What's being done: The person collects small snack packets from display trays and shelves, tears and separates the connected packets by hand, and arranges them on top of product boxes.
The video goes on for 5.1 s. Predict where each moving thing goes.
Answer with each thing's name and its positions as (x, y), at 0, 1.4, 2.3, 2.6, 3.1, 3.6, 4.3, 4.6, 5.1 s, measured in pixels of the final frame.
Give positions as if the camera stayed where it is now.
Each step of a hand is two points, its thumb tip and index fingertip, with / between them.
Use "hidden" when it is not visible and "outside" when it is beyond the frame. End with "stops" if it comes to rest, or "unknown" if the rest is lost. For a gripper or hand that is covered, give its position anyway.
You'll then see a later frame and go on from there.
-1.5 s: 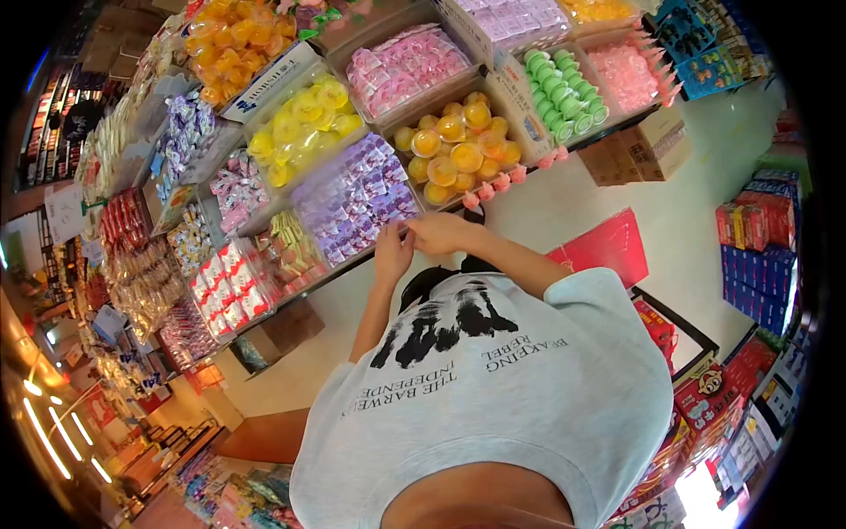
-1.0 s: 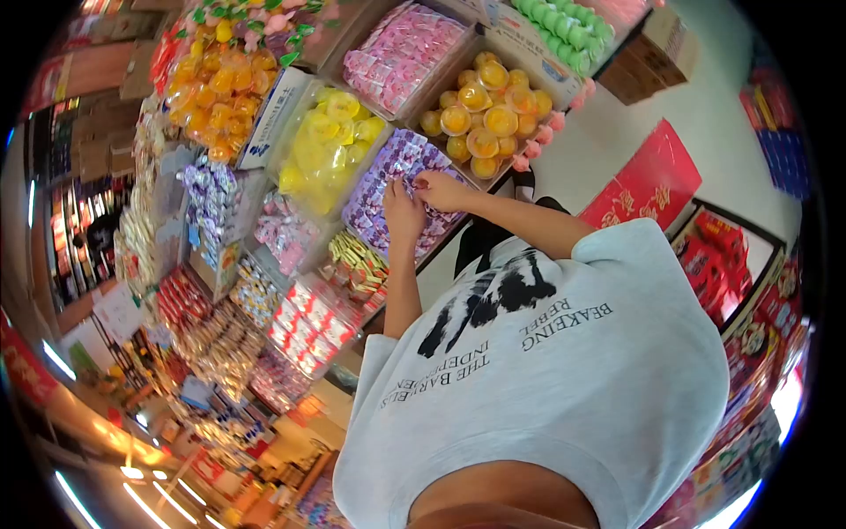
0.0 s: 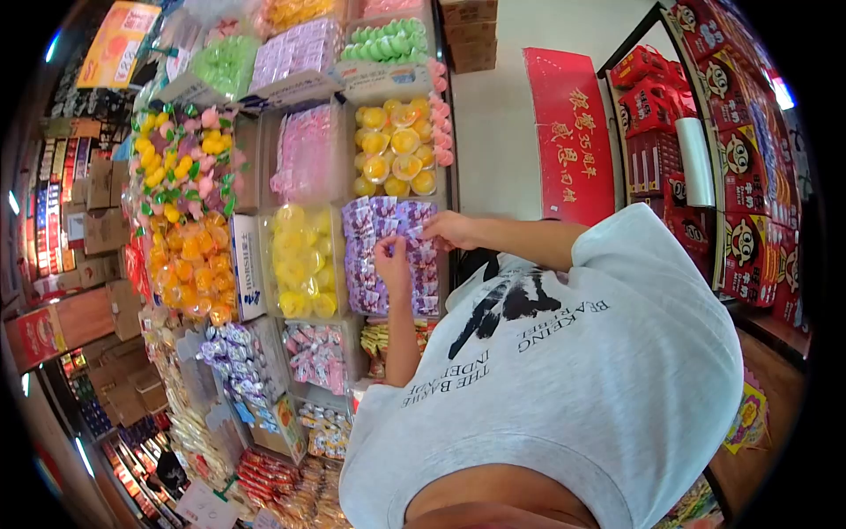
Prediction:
purple snack packet: (411, 235) (693, 243) (745, 174) (774, 175) (779, 169) (781, 165) hidden hidden hidden
left hand: (401, 241)/(393, 239) (685, 247)/(671, 242) (732, 169)/(729, 171) (764, 168)/(761, 165) (769, 162)/(767, 154) (761, 157)/(759, 151) (645, 146)/(640, 145) (616, 175)/(611, 170) (559, 215)/(552, 213)
right hand: (421, 236)/(423, 234) (692, 236)/(691, 235) (746, 179)/(746, 181) (775, 182)/(777, 183) (777, 178)/(777, 177) (781, 177)/(783, 177) (673, 174)/(669, 161) (628, 174)/(623, 159) (568, 223)/(555, 215)

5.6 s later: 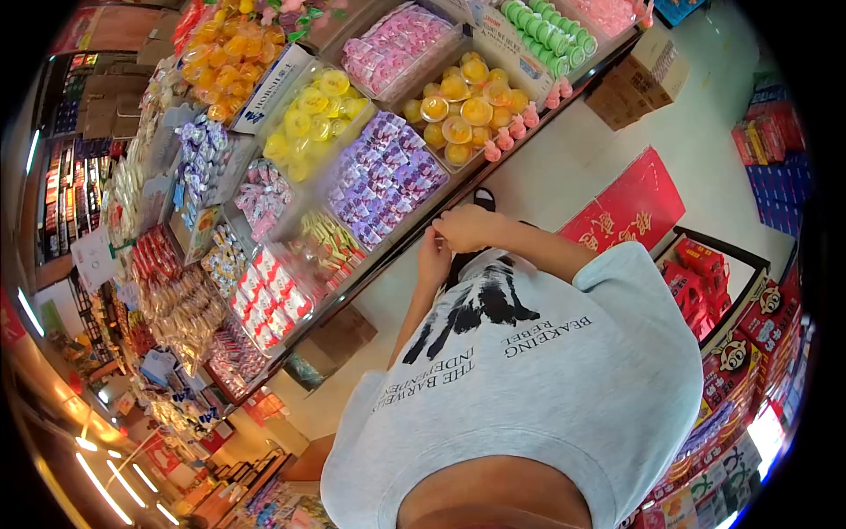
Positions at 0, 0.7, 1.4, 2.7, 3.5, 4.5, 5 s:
purple snack packet: hidden (399, 151) (401, 191) (585, 433) (644, 442) (662, 486) (660, 488)
left hand: (449, 237)/(446, 229) (402, 172)/(393, 157) (404, 209)/(402, 199) (575, 413)/(563, 405) (633, 420)/(629, 415) (661, 465)/(665, 463) (658, 465)/(664, 464)
right hand: (451, 245)/(448, 234) (406, 170)/(410, 156) (415, 192)/(417, 189) (597, 414)/(590, 408) (645, 433)/(642, 428) (656, 475)/(657, 481) (655, 474)/(658, 479)

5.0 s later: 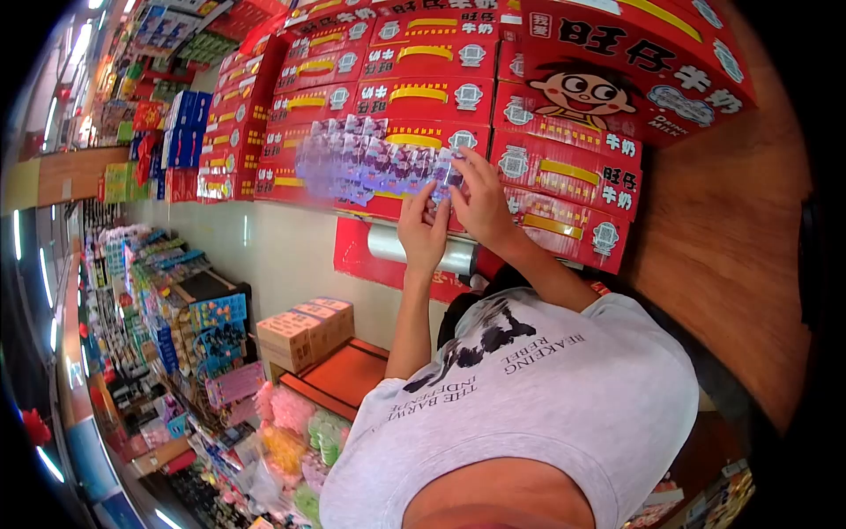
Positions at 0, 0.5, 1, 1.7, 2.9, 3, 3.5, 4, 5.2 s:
purple snack packet: (446, 173) (437, 182) (433, 208) stops
purple snack packet: hidden hidden hidden hidden (452, 503) (449, 503) (453, 493) (457, 455) (419, 366)
left hand: (446, 202)/(435, 186) (452, 264)/(429, 244) (411, 398)/(402, 393) (448, 466)/(452, 465) (454, 504)/(456, 503) (451, 505)/(454, 502) (451, 497)/(455, 494) (457, 457)/(470, 454) (414, 370)/(425, 374)
right hand: (457, 189)/(457, 163) (454, 192)/(455, 171) (401, 390)/(394, 379) (452, 468)/(449, 469) (452, 504)/(449, 501) (449, 505)/(446, 503) (447, 490)/(444, 487) (443, 459)/(443, 455) (411, 358)/(414, 355)

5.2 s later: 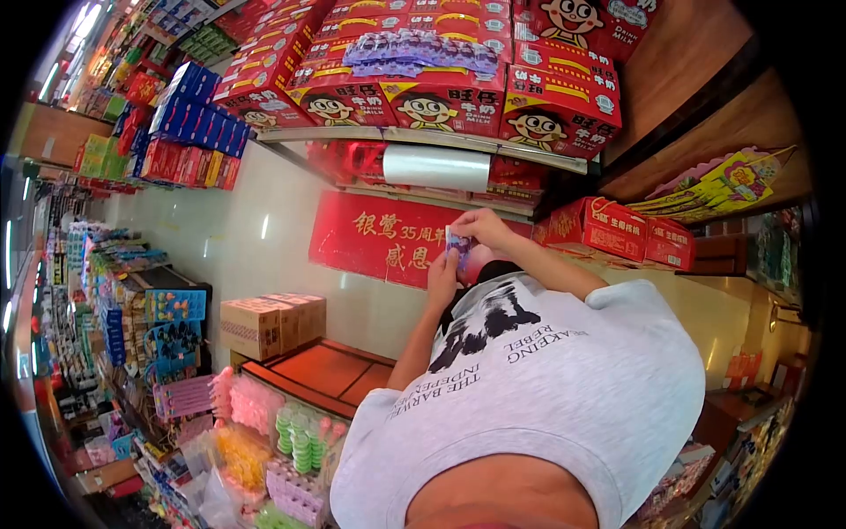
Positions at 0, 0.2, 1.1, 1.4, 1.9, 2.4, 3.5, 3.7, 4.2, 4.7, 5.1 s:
purple snack packet: (457, 246) (436, 217) (481, 65) (465, 50) (465, 47) (463, 50) hidden hidden hidden hidden hidden
left hand: (453, 251)/(462, 264) (431, 221)/(436, 237) (477, 81)/(468, 74) (469, 65)/(453, 60) (471, 59)/(455, 53) (480, 97)/(463, 77) (489, 425)/(486, 429) (489, 453)/(485, 462) (492, 485)/(483, 492) (495, 494)/(484, 503) (492, 495)/(492, 498)
right hand: (452, 230)/(452, 233) (434, 201)/(433, 204) (493, 66)/(490, 52) (484, 49)/(479, 32) (481, 52)/(478, 39) (479, 56)/(475, 39) (505, 418)/(497, 416) (505, 437)/(496, 442) (501, 480)/(496, 481) (500, 487)/(492, 480) (497, 493)/(491, 482)

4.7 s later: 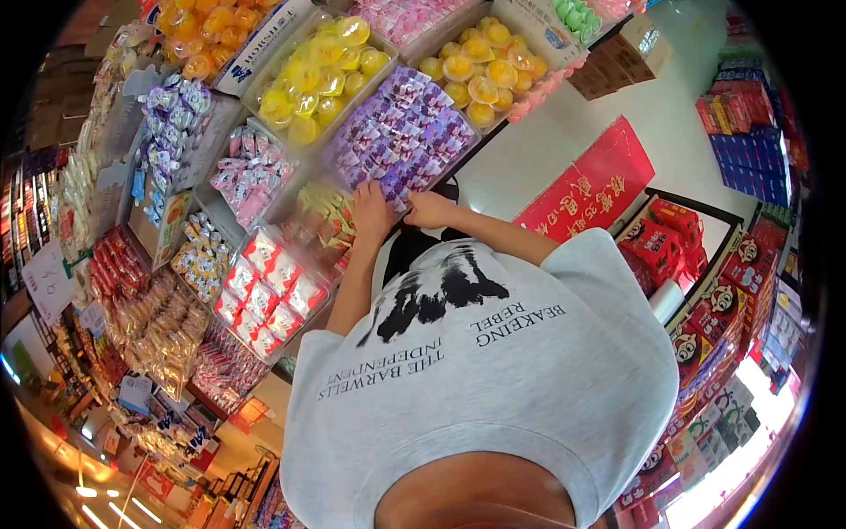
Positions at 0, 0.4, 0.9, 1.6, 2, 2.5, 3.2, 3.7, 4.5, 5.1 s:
purple snack packet: (394, 197) (400, 203) (503, 252) (605, 350) (623, 353) (675, 351) (694, 395) (695, 394) hidden hidden
left hand: (390, 205)/(378, 183) (395, 203)/(384, 197) (503, 247)/(493, 251) (597, 356)/(587, 349) (619, 356)/(614, 349) (674, 348)/(672, 343) (693, 389)/(696, 385) (692, 387)/(694, 383) (637, 288)/(638, 285) (553, 256)/(551, 249)
right hand: (407, 222)/(413, 208) (403, 216)/(415, 208) (518, 257)/(511, 254) (618, 352)/(613, 348) (630, 357)/(627, 351) (678, 361)/(675, 356) (692, 403)/(692, 405) (691, 400)/(692, 402) (642, 303)/(645, 289) (562, 264)/(554, 255)

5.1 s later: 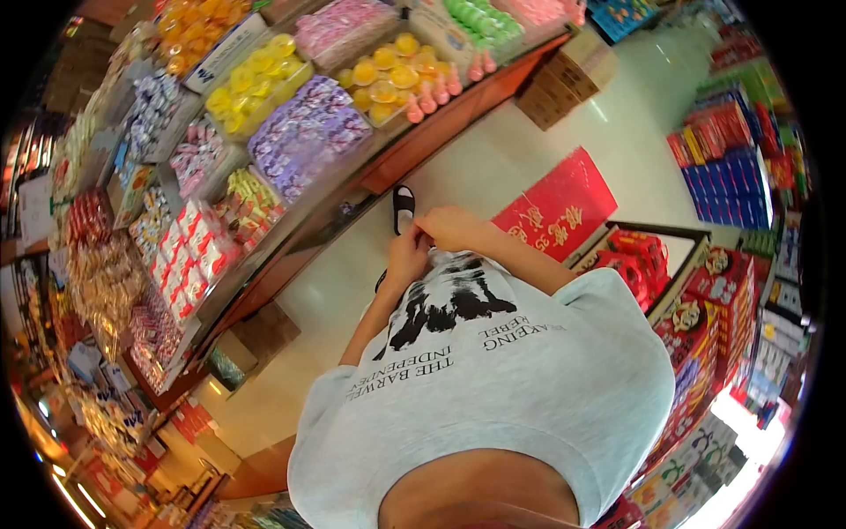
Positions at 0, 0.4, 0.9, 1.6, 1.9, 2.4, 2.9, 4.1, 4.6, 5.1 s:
purple snack packet: hidden hidden (316, 118) (330, 113) (384, 142) (528, 232) (568, 309) (681, 395) (682, 396) hidden
left hand: (429, 236)/(429, 230) (342, 179)/(343, 175) (318, 135)/(312, 129) (322, 114)/(322, 104) (374, 140)/(368, 144) (523, 235)/(501, 239) (561, 312)/(546, 304) (677, 387)/(676, 386) (682, 393)/(683, 385) (656, 306)/(652, 302)
right hand: (435, 241)/(426, 231) (344, 177)/(341, 173) (322, 102)/(328, 97) (336, 121)/(340, 116) (394, 142)/(395, 139) (549, 230)/(543, 226) (581, 317)/(578, 313) (684, 401)/(682, 405) (682, 403)/(682, 407) (684, 357)/(690, 360)

